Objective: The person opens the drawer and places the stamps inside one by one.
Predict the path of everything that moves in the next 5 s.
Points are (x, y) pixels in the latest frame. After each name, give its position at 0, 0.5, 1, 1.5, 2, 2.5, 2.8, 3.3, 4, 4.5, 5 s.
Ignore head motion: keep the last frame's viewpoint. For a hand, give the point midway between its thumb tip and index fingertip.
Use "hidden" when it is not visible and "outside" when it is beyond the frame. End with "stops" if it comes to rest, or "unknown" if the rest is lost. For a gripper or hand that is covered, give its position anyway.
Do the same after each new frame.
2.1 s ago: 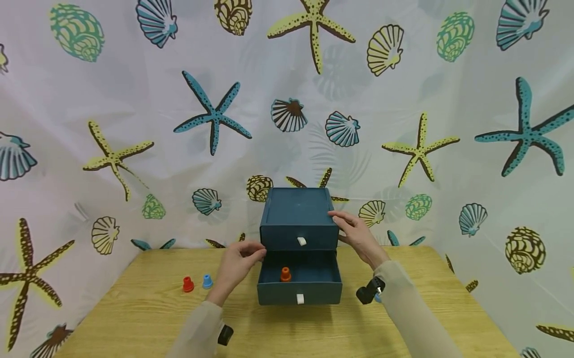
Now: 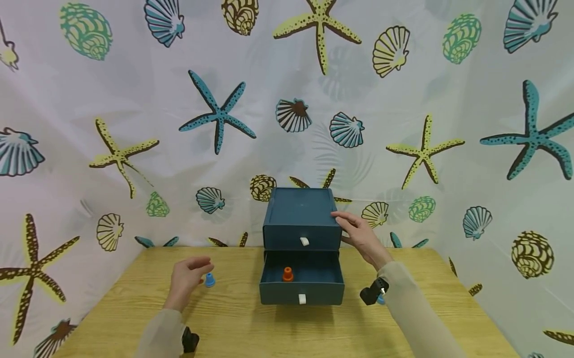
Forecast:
small blue stamp: (210, 280) (210, 281) (211, 280) (214, 281) (223, 272) (229, 262) (236, 256) (243, 249) (260, 246) (271, 244) (284, 244)
left hand: (205, 253) (204, 261) (206, 265) (209, 268) (217, 257) (224, 249) (231, 242) (236, 238) (252, 236) (262, 235) (275, 236)

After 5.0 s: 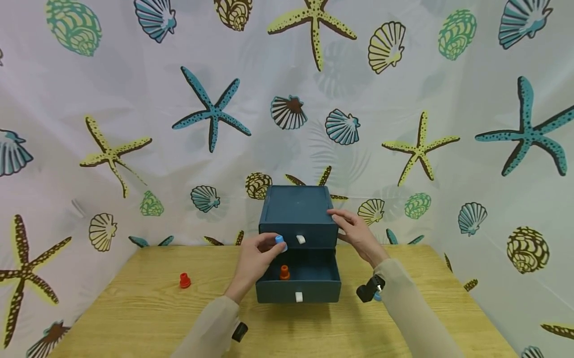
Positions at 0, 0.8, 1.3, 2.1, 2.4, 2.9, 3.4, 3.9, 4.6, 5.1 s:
small blue stamp: (280, 243) (298, 252) (298, 257) (299, 261) (299, 262) (298, 272) hidden hidden hidden hidden
left hand: (270, 235) (285, 243) (286, 248) (286, 252) (286, 253) (285, 252) (284, 250) (278, 245) (254, 240) (238, 243)

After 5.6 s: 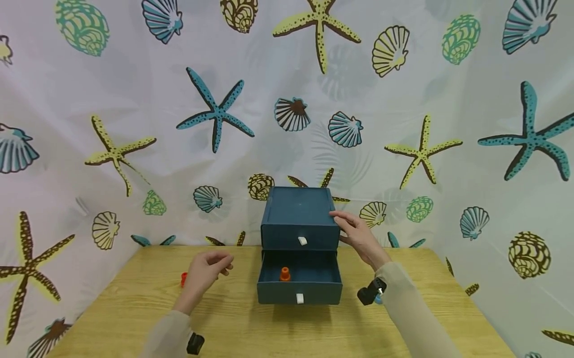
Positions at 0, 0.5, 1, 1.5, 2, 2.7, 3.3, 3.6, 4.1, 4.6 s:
small red stamp: (184, 279) (184, 279) (184, 279) (184, 279) (186, 281) (186, 278) (189, 280) (195, 278) (210, 269) (228, 261)
left hand: (224, 249) (208, 249) (189, 253) (175, 256) (181, 262) (185, 264) (188, 267) (193, 264) (207, 256) (223, 247)

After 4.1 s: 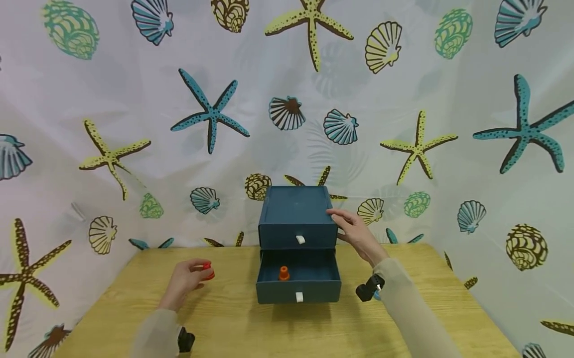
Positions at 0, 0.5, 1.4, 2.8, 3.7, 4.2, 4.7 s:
small red stamp: (208, 271) (226, 262) (251, 250) (296, 253) (315, 264) (316, 267) (316, 271)
left hand: (205, 257) (221, 248) (245, 239) (285, 244) (301, 255) stops

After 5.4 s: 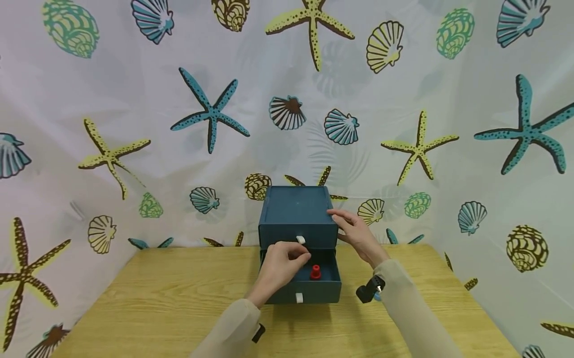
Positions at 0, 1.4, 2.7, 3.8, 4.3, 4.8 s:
dark blue drawer with white tab: (300, 283) (300, 283) (298, 281) (299, 272) (298, 265) (299, 262)
left hand: (294, 248) (287, 269) (286, 285) (286, 269) (285, 261) (285, 258)

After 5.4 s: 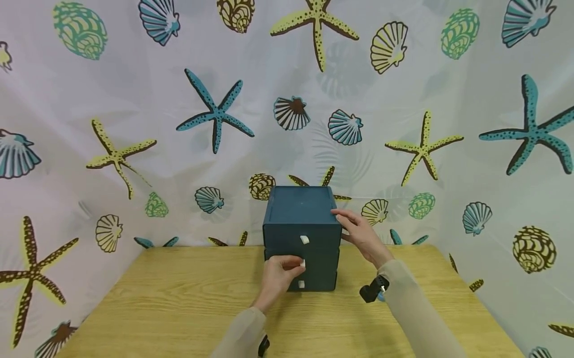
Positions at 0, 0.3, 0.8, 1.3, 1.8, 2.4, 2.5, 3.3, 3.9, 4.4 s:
left hand: (288, 255) (287, 254) (275, 244) (259, 229) (255, 215) (258, 212) stops
right hand: (315, 210) (318, 210) (321, 230) (318, 256) (301, 274) (286, 278) (285, 277) (285, 275) (286, 280) (286, 288)

